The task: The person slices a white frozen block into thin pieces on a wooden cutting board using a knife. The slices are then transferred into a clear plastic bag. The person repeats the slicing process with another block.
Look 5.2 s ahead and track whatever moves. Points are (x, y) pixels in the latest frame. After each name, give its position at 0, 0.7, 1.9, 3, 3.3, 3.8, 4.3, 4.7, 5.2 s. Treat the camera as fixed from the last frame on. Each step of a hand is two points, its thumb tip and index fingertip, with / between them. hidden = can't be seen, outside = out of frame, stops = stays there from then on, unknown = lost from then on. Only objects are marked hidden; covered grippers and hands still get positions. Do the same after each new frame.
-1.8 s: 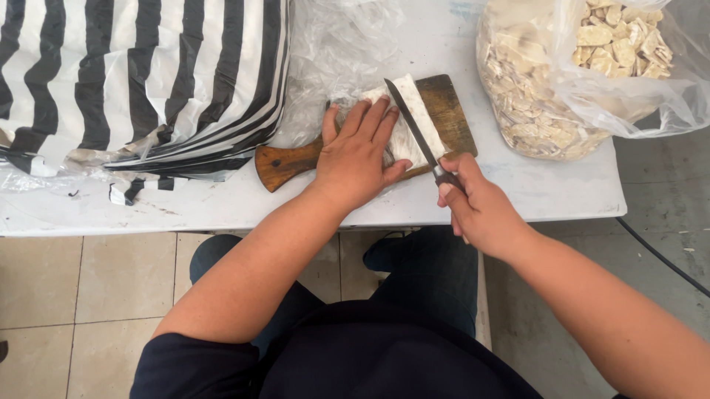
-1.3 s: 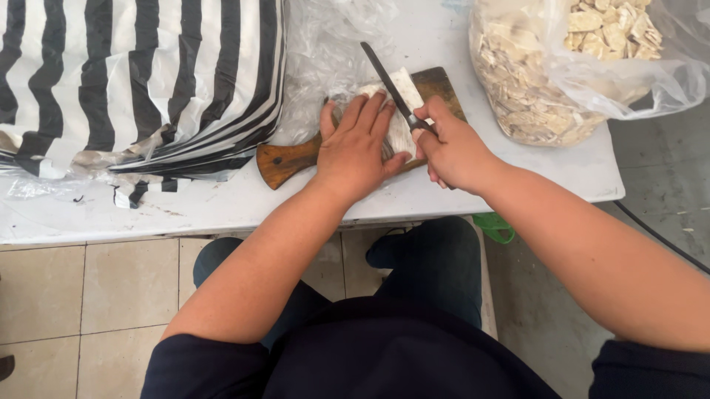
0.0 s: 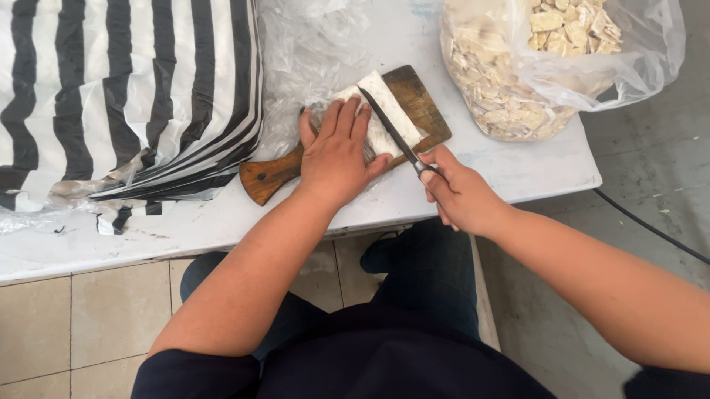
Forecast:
knife with wooden handle: (399, 141) (388, 122) (413, 54) outside outside outside outside outside outside
white tempeh strip: (369, 125) (369, 128) (379, 133) (373, 7) (363, 3) outside (400, 89) (386, 39) (386, 39)
white tempeh strip: (393, 112) (390, 109) (394, 116) (399, 32) (398, 30) (410, 31) (421, 21) (405, 25) (389, 43)
clear plastic wrapper: (335, 115) (334, 113) (350, 121) (382, 29) (381, 27) (393, 23) (400, 23) (382, 13) (369, 8)
left hand: (389, 159)/(364, 106) (387, 155)/(364, 106) (385, 162)/(363, 116) (382, 6)/(374, 5) outside outside (416, 119)/(415, 91) (383, 20)/(377, 23) (365, 8)/(350, 7)
right hand: (425, 177)/(419, 161) (409, 160)/(405, 146) (389, 117)/(408, 100) (405, 28)/(420, 12) (404, 25)/(417, 11) (416, 22)/(428, 13) (432, 15)/(428, 3) (416, 19)/(407, 3) (404, 23)/(400, 8)

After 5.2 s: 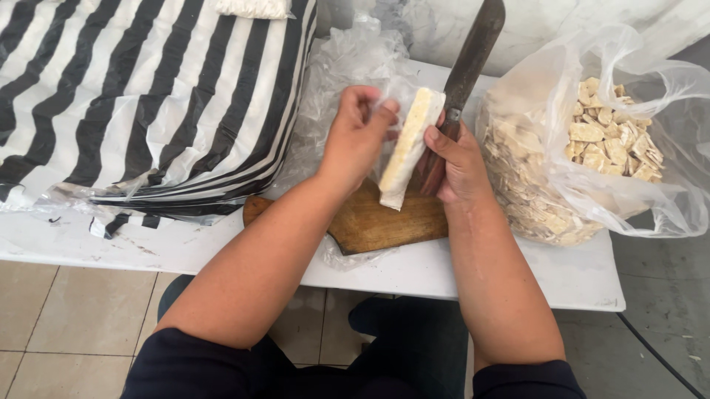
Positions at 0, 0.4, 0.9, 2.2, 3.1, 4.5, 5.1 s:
knife with wooden handle: (461, 86) (485, 93) (454, 99) (459, 98) (536, 94) (503, 178) (476, 209)
white tempeh strip: (394, 195) (394, 195) (394, 195) (394, 195) (394, 195) (393, 205) (394, 248)
white tempeh strip: (412, 141) (418, 126) (410, 135) (372, 82) (453, 107) (425, 216) (414, 216)
clear plastic wrapper: (397, 105) (404, 110) (418, 132) (398, 119) (355, 104) hidden hidden
left hand: (393, 105)/(379, 99) (432, 150)/(410, 100) (421, 150)/(411, 124) (384, 89)/(378, 64) (336, 115)/(347, 110) (386, 173)/(396, 142) (409, 235)/(406, 175)
right hand: (429, 129)/(429, 109) (438, 121)/(446, 122) (425, 129)/(421, 116) (430, 130)/(433, 115) (498, 98)/(502, 101) (466, 191)/(469, 190) (471, 247)/(484, 225)

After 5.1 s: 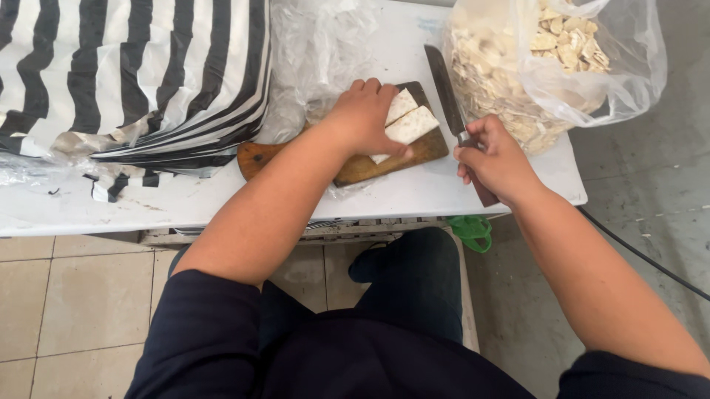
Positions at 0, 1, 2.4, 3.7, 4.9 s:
knife with wooden handle: (456, 116) (436, 152) (435, 151) (430, 141) (432, 144)
white tempeh strip: (390, 111) (382, 122) (370, 126) stops
white tempeh strip: (402, 134) (391, 144) stops
left hand: (399, 151)/(389, 97) (369, 171)/(373, 118) (409, 152)/(406, 124) stops
right hand: (456, 151)/(465, 132) (450, 184)/(444, 163) (458, 186)/(452, 172) (449, 175)/(443, 161) (457, 179)/(448, 167)

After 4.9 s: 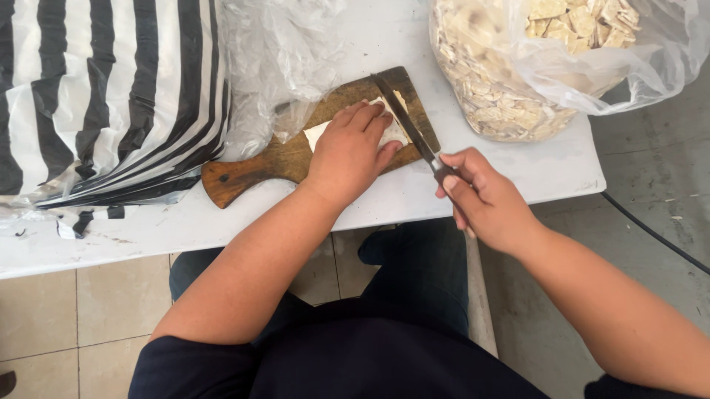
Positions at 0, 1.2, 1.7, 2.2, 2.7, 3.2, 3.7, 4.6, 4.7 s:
knife with wooden handle: (418, 140) (414, 148) (398, 121) (408, 149) (404, 131) (398, 143) (404, 142) (404, 147) (406, 153)
right hand: (448, 183)/(439, 166) (443, 187)/(433, 172) (425, 159)/(418, 145) (436, 185)/(427, 169) (433, 170)/(426, 155) (426, 182)/(419, 168) (435, 180)/(426, 164) (437, 185)/(427, 169) (439, 190)/(427, 175)

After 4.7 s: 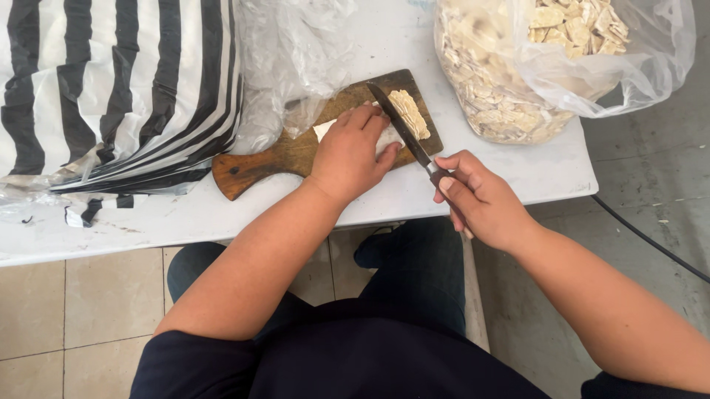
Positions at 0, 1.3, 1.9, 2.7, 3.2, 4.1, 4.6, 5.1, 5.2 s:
knife with wooden handle: (415, 147) (400, 130) (394, 137) (395, 142) (405, 142) (403, 148) (390, 132) (403, 152) (402, 153)
left hand: (393, 146)/(386, 118) (391, 149)/(383, 122) (388, 149)/(382, 123) (386, 151)/(379, 125) (385, 151)/(377, 125) stops
right hand: (446, 183)/(434, 169) (425, 163)/(418, 148) (421, 175)/(413, 160) (423, 177)/(414, 163) (438, 183)/(428, 167) (436, 185)/(426, 168) (415, 166)/(407, 153) (436, 188)/(424, 172) (433, 189)/(422, 173)

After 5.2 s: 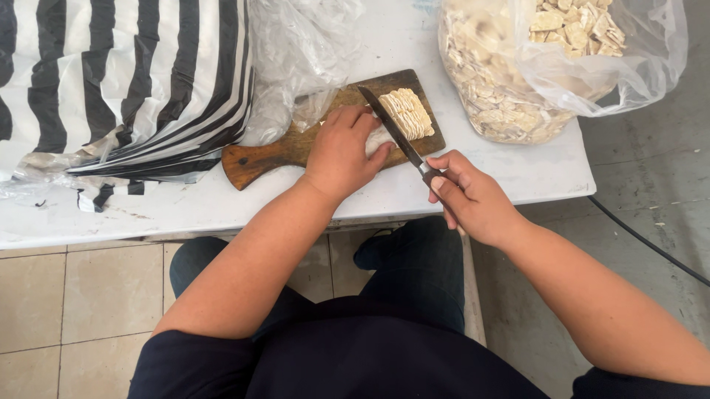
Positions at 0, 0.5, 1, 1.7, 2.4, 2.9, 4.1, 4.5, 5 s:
knife with wooden handle: (406, 147) (399, 142) (409, 137) (406, 134) (416, 141) (405, 140) (401, 127) (410, 147) (401, 131)
white tempeh strip: (347, 117) (349, 118) (358, 116) stops
right hand: (435, 181)/(424, 166) (425, 176)/(417, 160) (435, 171)/(427, 155) (431, 171)/(422, 155) (448, 180)/(437, 164) (433, 177)/(424, 162) (429, 161)/(421, 146) (438, 180)/(427, 166) (430, 164)/(420, 149)

